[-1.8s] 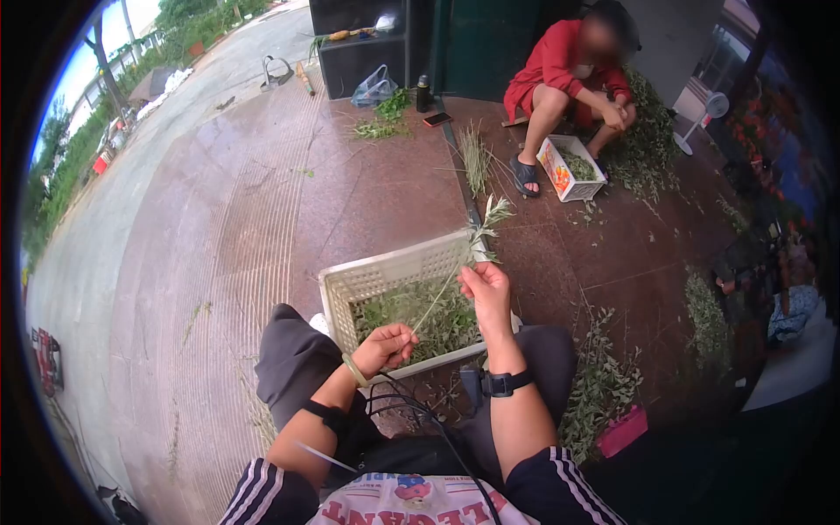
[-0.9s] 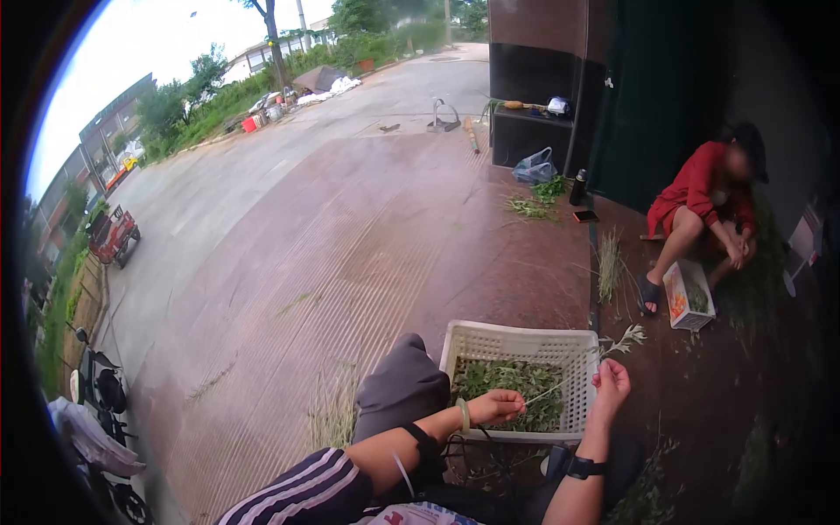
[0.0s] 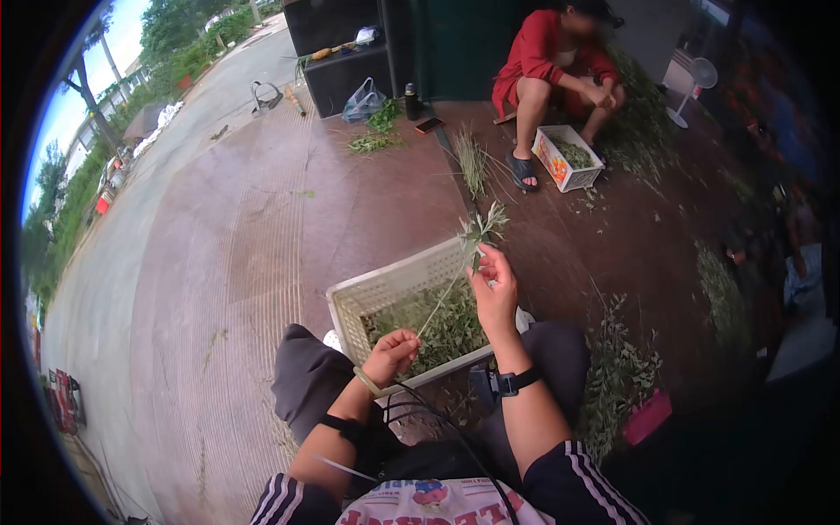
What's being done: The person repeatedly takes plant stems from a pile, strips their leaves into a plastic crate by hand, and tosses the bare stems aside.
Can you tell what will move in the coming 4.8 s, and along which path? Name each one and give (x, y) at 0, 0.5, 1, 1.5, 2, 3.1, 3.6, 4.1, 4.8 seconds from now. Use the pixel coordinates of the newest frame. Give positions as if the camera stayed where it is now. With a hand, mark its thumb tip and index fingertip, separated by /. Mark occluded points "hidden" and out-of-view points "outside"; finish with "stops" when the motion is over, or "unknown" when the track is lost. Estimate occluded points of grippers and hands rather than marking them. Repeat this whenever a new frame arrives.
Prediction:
leafy plant stem: (454, 280) (435, 279) (438, 271) (457, 283) (418, 266) (465, 286) (463, 294) (437, 311) (415, 336)
left hand: (414, 341)/(418, 343) (410, 339)/(414, 341) (404, 335)/(405, 336) (414, 342)/(413, 342) (400, 330)/(399, 330) (417, 344)/(416, 345) (426, 364)/(432, 361) (407, 335)/(409, 331) (414, 338)/(414, 331)
right hand: (475, 270)/(481, 253) (433, 305)/(431, 299) (443, 292)/(451, 272) (475, 271)/(479, 271) (424, 327)/(425, 315) (496, 261)/(497, 263) (484, 266)/(484, 266) (460, 290)/(460, 283) (420, 332)/(420, 327)

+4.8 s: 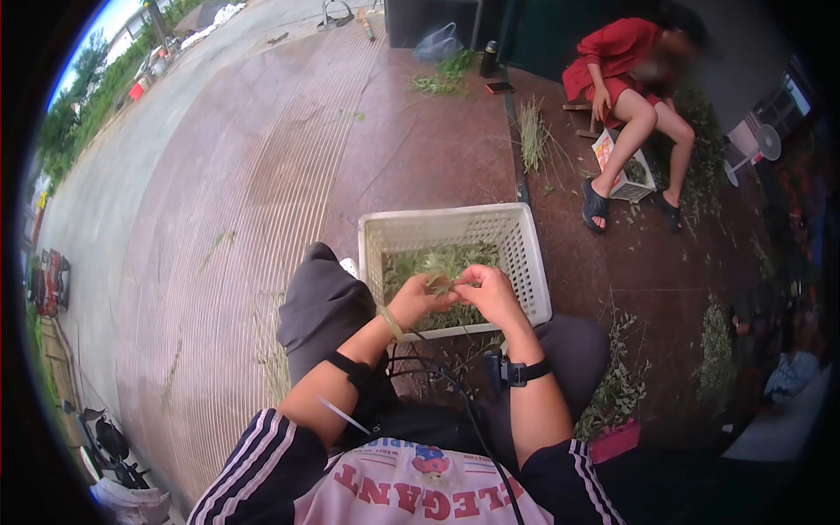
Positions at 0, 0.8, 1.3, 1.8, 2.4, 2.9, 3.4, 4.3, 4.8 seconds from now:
leafy plant stem: (453, 291) (454, 313) (466, 311) (470, 311) (435, 307) (446, 312) (438, 308) (451, 300) (502, 288)
left hand: (452, 294)/(453, 287) (444, 284)/(441, 282) (447, 299)/(446, 302) (435, 275)/(431, 261) (411, 263)/(413, 267) (435, 281)/(434, 284) (417, 265)/(421, 269) (434, 282)/(432, 281) (420, 277)/(415, 277)
right hand: (459, 290)/(459, 284) (447, 282)/(448, 278) (465, 268)/(467, 270) (466, 274)/(464, 274) (448, 298)/(449, 294) (449, 280)/(454, 263) (456, 308)/(460, 304) (444, 281)/(448, 283) (510, 246)/(510, 250)

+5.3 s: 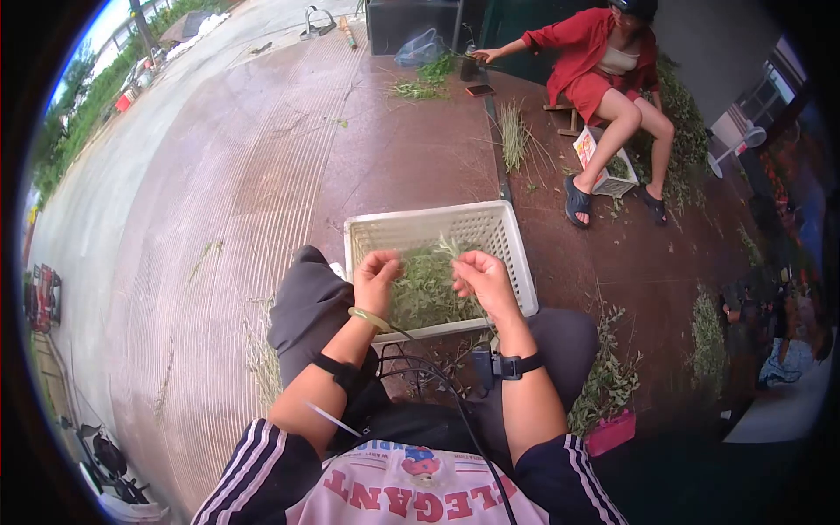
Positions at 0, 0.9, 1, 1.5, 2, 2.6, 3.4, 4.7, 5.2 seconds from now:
leafy plant stem: (470, 291) (445, 299) (445, 299) (446, 308) (462, 301) (443, 297) (452, 289) (456, 288) (448, 293)
left hand: (395, 261)/(396, 257) (423, 278)/(421, 272) (423, 279)/(419, 270) (429, 287)/(422, 270) (406, 263)/(405, 251) (423, 281)/(421, 276) (421, 275)/(426, 275) (418, 271)/(420, 265) (420, 277)/(419, 282)
right hand: (458, 263)/(456, 265) (431, 273)/(434, 276) (431, 274)/(431, 275) (437, 266)/(437, 275) (454, 257)/(456, 266) (423, 289)/(426, 288) (437, 276)/(437, 279) (442, 280)/(442, 286) (433, 292)/(435, 296)

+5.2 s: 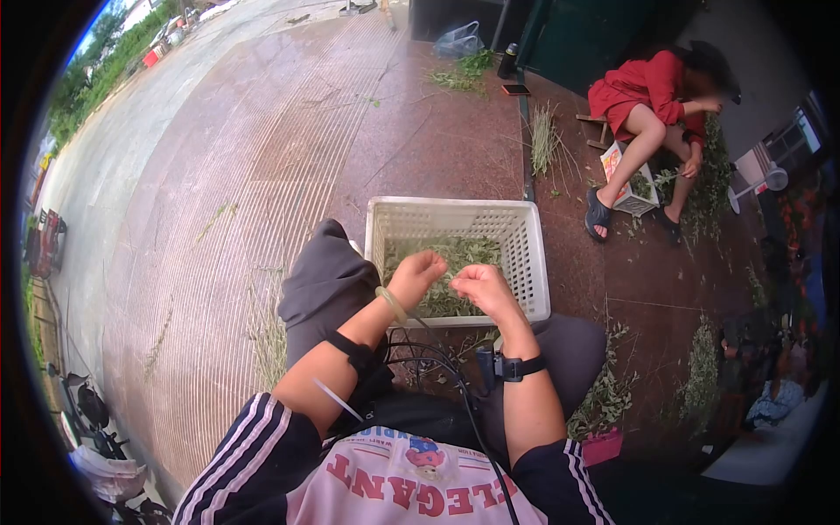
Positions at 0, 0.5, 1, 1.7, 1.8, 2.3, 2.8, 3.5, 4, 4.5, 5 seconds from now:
leafy plant stem: (470, 286) (476, 280) (467, 281) (508, 257) (515, 257) (203, 121) hidden hidden hidden hidden hidden
leafy plant stem: hidden hidden hidden hidden hidden hidden hidden hidden (634, 368) (705, 270) (548, 179)
left hand: (444, 267)/(441, 271) (428, 250)/(432, 245) (444, 262)/(445, 269) (459, 282)/(463, 281) (462, 281)/(466, 288) (228, 201)/(217, 174) (222, 383)/(219, 370) (183, 348)/(182, 363) (195, 274)/(193, 274) (446, 204)/(452, 158) (478, 220)/(488, 186)
right hand: (455, 283)/(456, 288) (465, 272)/(461, 277) (456, 274)/(453, 279) (578, 247)/(573, 240) (593, 247)/(587, 235) (659, 274)/(657, 260) (614, 434)/(612, 434) (565, 399)/(568, 405) (634, 399)/(643, 400) (756, 327)/(756, 306) (664, 170)/(642, 141)

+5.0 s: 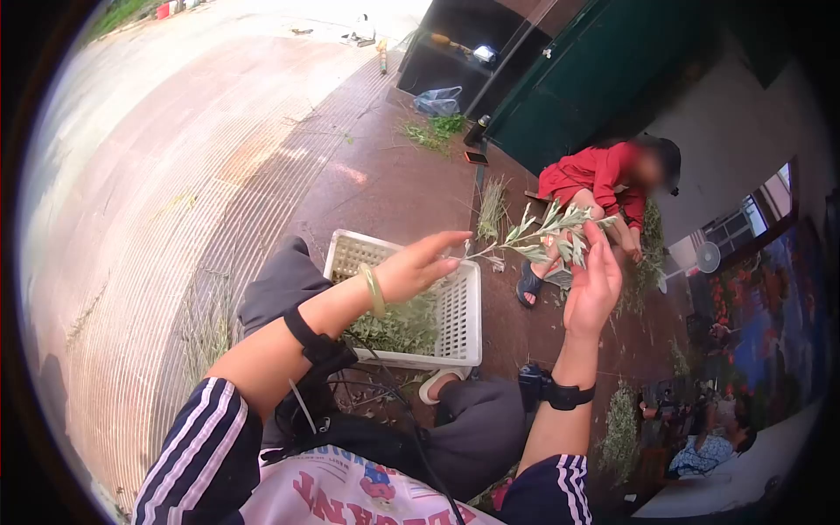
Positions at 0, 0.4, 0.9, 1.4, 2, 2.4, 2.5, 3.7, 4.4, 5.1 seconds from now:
leafy plant stem: (514, 241) (458, 250) (458, 262) (443, 240) (456, 262) (446, 245) (443, 242) (442, 250) (459, 262) (446, 243)
left hand: (457, 263)/(467, 239) (420, 276)/(425, 280) (424, 279)/(426, 284) (421, 261)/(421, 268) (422, 279)/(422, 282) (421, 269)/(421, 272) (421, 265)/(420, 268) (422, 276)/(421, 278) (423, 285)/(424, 281) (421, 273)/(423, 272)
right hand: (601, 245)/(588, 224) (522, 269)/(522, 261) (452, 281)/(455, 276) (413, 305)/(414, 304) (461, 275)/(470, 267) (420, 299)/(420, 296) (412, 309)/(412, 306) (435, 294)/(436, 289) (464, 275)/(468, 269) (448, 284)/(449, 278)

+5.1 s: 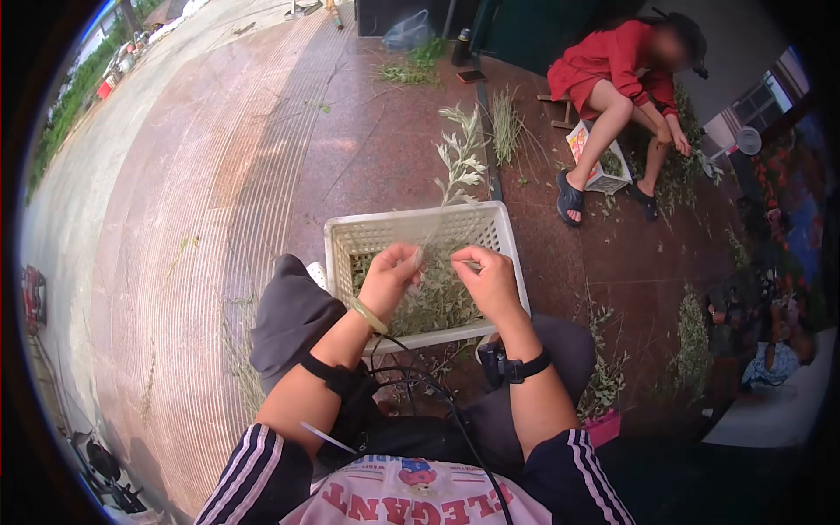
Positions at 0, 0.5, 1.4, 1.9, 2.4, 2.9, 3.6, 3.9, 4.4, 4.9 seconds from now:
leafy plant stem: (441, 210) (475, 236) (481, 245) (415, 222) (445, 251) (451, 260) (431, 286) (413, 281) (434, 288) (424, 282)
left hand: (420, 259)/(422, 256) (439, 280)/(440, 277) (460, 311)/(471, 300) (429, 261)/(428, 255) (438, 290)/(439, 285) (446, 309)/(444, 307) (428, 265)/(428, 263) (407, 246)/(412, 250) (426, 260)/(426, 262) (410, 249)/(412, 249)
right hand: (457, 263)/(458, 254) (483, 242)/(496, 230) (489, 238)/(496, 236) (470, 248)/(473, 244) (463, 303)/(477, 305) (471, 246)/(479, 230) (443, 274)/(442, 270) (449, 295)/(447, 290) (438, 267)/(441, 259) (449, 277)/(451, 272)

